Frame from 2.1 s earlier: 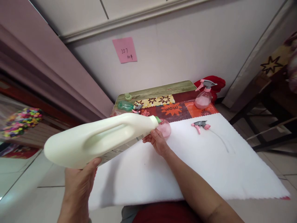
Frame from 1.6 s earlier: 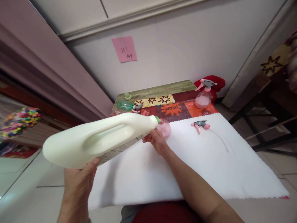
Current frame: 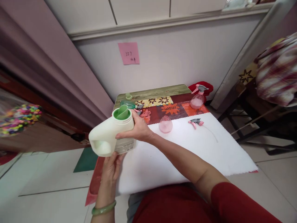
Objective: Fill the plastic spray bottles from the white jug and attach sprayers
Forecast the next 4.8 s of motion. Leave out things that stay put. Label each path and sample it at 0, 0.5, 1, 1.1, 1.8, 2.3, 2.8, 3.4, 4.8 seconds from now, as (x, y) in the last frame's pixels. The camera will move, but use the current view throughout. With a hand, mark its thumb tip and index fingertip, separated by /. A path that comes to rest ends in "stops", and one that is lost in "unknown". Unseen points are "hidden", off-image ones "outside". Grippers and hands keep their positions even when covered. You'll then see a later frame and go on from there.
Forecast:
pink plastic bottle: (166, 125) (166, 125) (166, 125) (166, 125) (167, 125) (167, 135) (161, 135) (159, 135) (161, 139)
pink and grey sprayer head with tube: (196, 122) (196, 122) (196, 122) (195, 121) (216, 87) (196, 61) (182, 75) (166, 99) (172, 102)
left hand: (119, 148)/(116, 143) (127, 154)/(125, 154) (157, 146)/(153, 141) (164, 141)/(157, 132) (173, 131)/(164, 122) (172, 145)/(162, 129) (163, 144)/(157, 129) (147, 131)/(157, 129) (145, 131)/(168, 136)
right hand: (116, 136)/(121, 111) (114, 134)/(113, 111) (198, 113)/(197, 114) (199, 120)/(201, 119) (216, 92)/(212, 92) (201, 66)/(198, 74) (189, 76)/(182, 82) (170, 104)/(164, 105) (178, 107)/(166, 108)

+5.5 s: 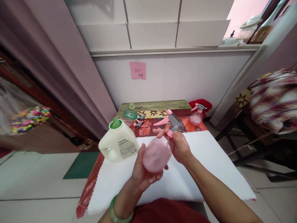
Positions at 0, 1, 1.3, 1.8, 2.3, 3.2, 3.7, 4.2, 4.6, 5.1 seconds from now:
pink plastic bottle: (157, 154) (154, 151) (154, 152) (159, 154) (155, 155) (154, 147) (154, 146) (154, 145) (170, 145) (201, 123)
pink and grey sprayer head with tube: (173, 123) (174, 124) (174, 124) (176, 124) (175, 123) (171, 124) (161, 127) (156, 125) (174, 128) (204, 111)
left hand: (145, 143)/(165, 154) (159, 160)/(148, 142) (157, 158)/(155, 146) (148, 144)/(164, 153) (159, 154)/(145, 142) (162, 158)/(143, 141) (145, 137)/(157, 138) (145, 140)/(156, 138) (158, 145)/(158, 143) (159, 154)/(157, 148)
right hand: (174, 131)/(166, 133) (175, 128)/(167, 135) (171, 128)/(168, 137) (175, 129)/(169, 139) (172, 126)/(167, 135) (166, 126)/(160, 134) (156, 130)/(155, 135) (153, 150)/(160, 130) (166, 147)/(173, 137) (197, 125)/(203, 118)

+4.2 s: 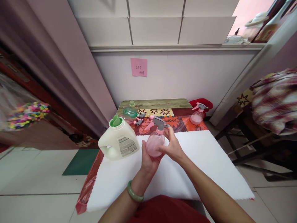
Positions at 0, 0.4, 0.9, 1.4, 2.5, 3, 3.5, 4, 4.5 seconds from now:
pink plastic bottle: (155, 144) (170, 143) (201, 122) (200, 126) stops
pink and grey sprayer head with tube: (157, 123) (175, 127) (205, 110) (204, 116) stops
pink spray bottle with sprayer: (131, 121) (131, 121) (131, 121) (131, 121) hidden (156, 130) (150, 179) (155, 195) (167, 208)
left hand: (145, 139)/(156, 136) (159, 143)/(158, 142) (159, 152)/(157, 146) (159, 154)/(157, 147) (160, 159)/(158, 149) (158, 155)/(155, 146) (147, 164)/(149, 152) (156, 177)/(143, 158) (164, 179)/(153, 174)
right hand: (154, 148)/(161, 129) (166, 146)/(173, 136) (198, 124)/(204, 118) unknown

